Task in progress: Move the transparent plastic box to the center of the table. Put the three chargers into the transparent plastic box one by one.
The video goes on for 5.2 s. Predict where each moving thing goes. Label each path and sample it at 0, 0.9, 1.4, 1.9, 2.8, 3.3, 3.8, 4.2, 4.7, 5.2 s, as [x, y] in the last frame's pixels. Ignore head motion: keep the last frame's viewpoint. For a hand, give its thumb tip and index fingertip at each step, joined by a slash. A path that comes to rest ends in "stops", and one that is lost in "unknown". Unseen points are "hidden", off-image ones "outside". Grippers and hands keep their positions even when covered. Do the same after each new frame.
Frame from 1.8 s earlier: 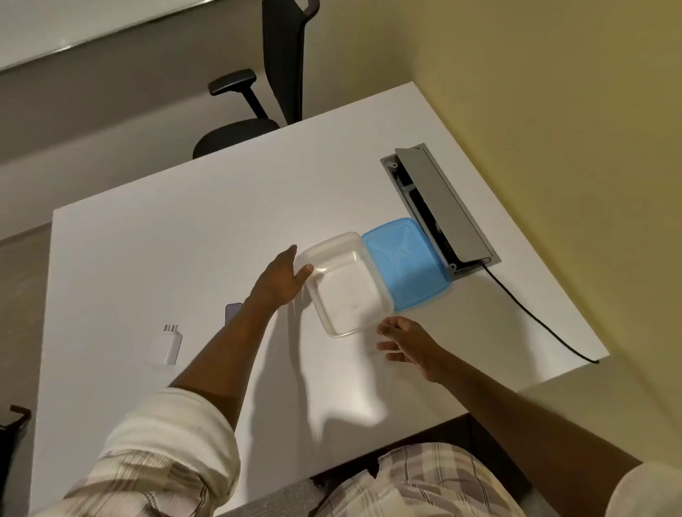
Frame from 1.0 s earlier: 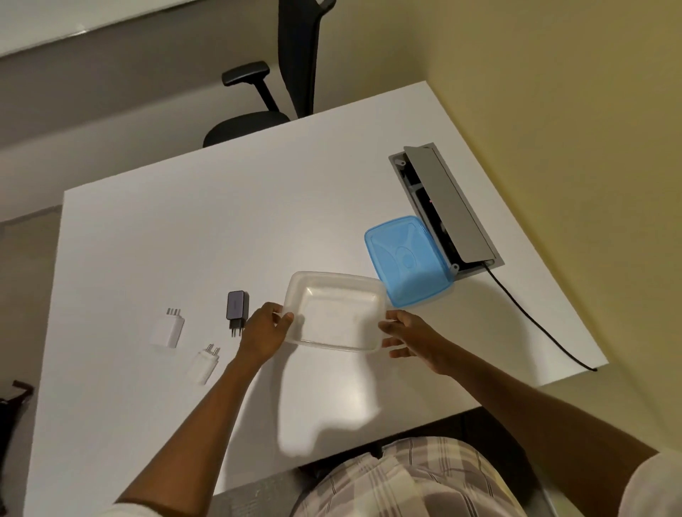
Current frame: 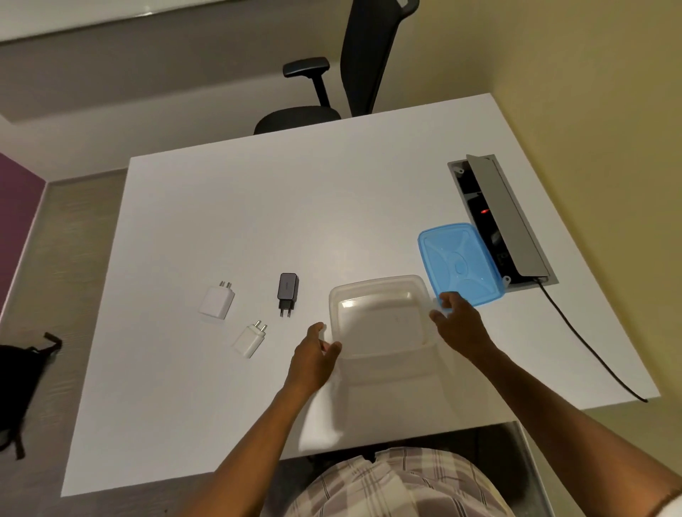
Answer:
narrow white charger: [250, 340] [250, 340] [255, 342] [259, 343] [351, 321] [343, 322] stops
dark gray charger: [288, 291] [288, 291] [288, 291] [288, 291] [288, 291] [288, 291] [285, 296] [287, 297] [311, 275] [373, 318]
left hand: [337, 343]/[323, 327] [205, 396]/[219, 388] [234, 386]/[226, 363] [265, 367]/[241, 352] [273, 362]/[251, 342] stops
right hand: [432, 313]/[441, 300] [261, 332]/[254, 335] [222, 351]/[251, 322] [256, 355]/[255, 328] [346, 334]/[350, 309] [339, 333]/[345, 305] [286, 285]/[265, 287] [284, 284]/[276, 286] [305, 286]/[313, 276] [362, 321]/[375, 319]

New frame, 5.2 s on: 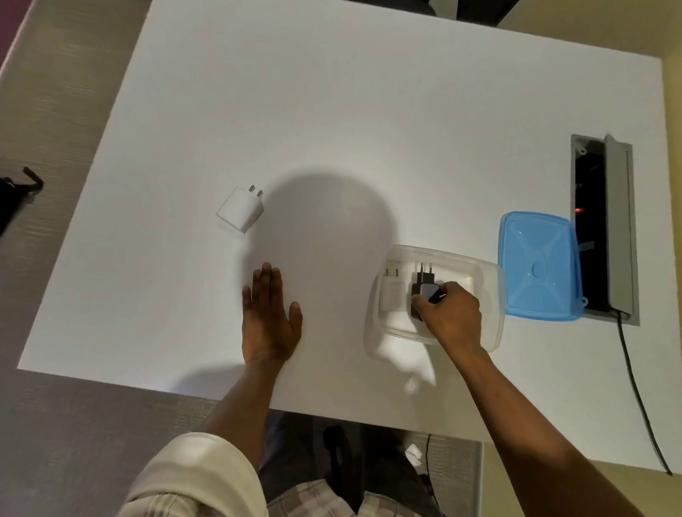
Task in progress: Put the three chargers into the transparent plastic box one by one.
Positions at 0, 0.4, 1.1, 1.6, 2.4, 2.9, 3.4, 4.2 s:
wide white charger: [241, 209] [241, 209] [241, 209] [241, 209] [238, 208] [259, 270] [317, 304] [447, 298]
left hand: [292, 303]/[269, 270] [291, 302]/[270, 271] [286, 303]/[266, 271] [223, 278]/[199, 246] [222, 275]/[199, 247] [222, 277]/[197, 246] [264, 287]/[241, 258] [342, 298]/[328, 264]
right hand: [414, 297]/[429, 300] [412, 294]/[421, 303] [426, 272]/[431, 263] [289, 254]/[302, 240] [225, 223]/[239, 190] [243, 293]/[256, 253] [316, 319]/[315, 283] [432, 312]/[454, 283]

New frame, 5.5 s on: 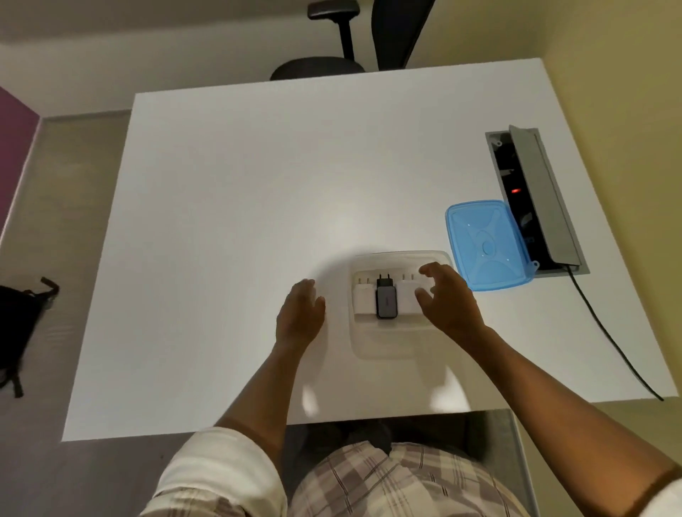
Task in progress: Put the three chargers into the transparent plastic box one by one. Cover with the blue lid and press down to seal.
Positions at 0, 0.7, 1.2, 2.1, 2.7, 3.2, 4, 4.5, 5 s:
blue plastic lid: [489, 245] [489, 245] [489, 245] [484, 251] [495, 206] [438, 259] [403, 287] stops
left hand: [318, 297]/[312, 281] [393, 233]/[407, 235] [443, 221]/[442, 223] [478, 208]/[455, 208] [454, 154]/[450, 174] [389, 219]/[392, 222] [378, 283]/[359, 258] [381, 293]/[351, 258] [393, 303]/[370, 264]
right hand: [419, 289]/[425, 270] [530, 289]/[529, 283] [543, 302]/[539, 304] [532, 277]/[530, 279] [562, 236]/[549, 242] [494, 285]/[497, 269] [448, 315]/[452, 286] [449, 319]/[448, 284] [437, 302]/[449, 285]

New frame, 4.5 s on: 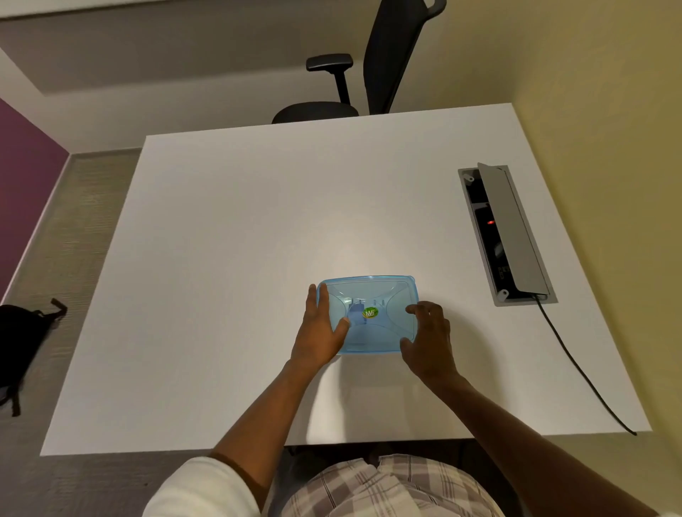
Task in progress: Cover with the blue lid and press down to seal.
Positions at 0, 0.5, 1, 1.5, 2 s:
left hand: [345, 318]/[320, 284] [357, 327]/[338, 290] [359, 319]/[346, 280] stops
right hand: [409, 343]/[408, 310] [398, 327]/[410, 311] [383, 316]/[403, 286] stops

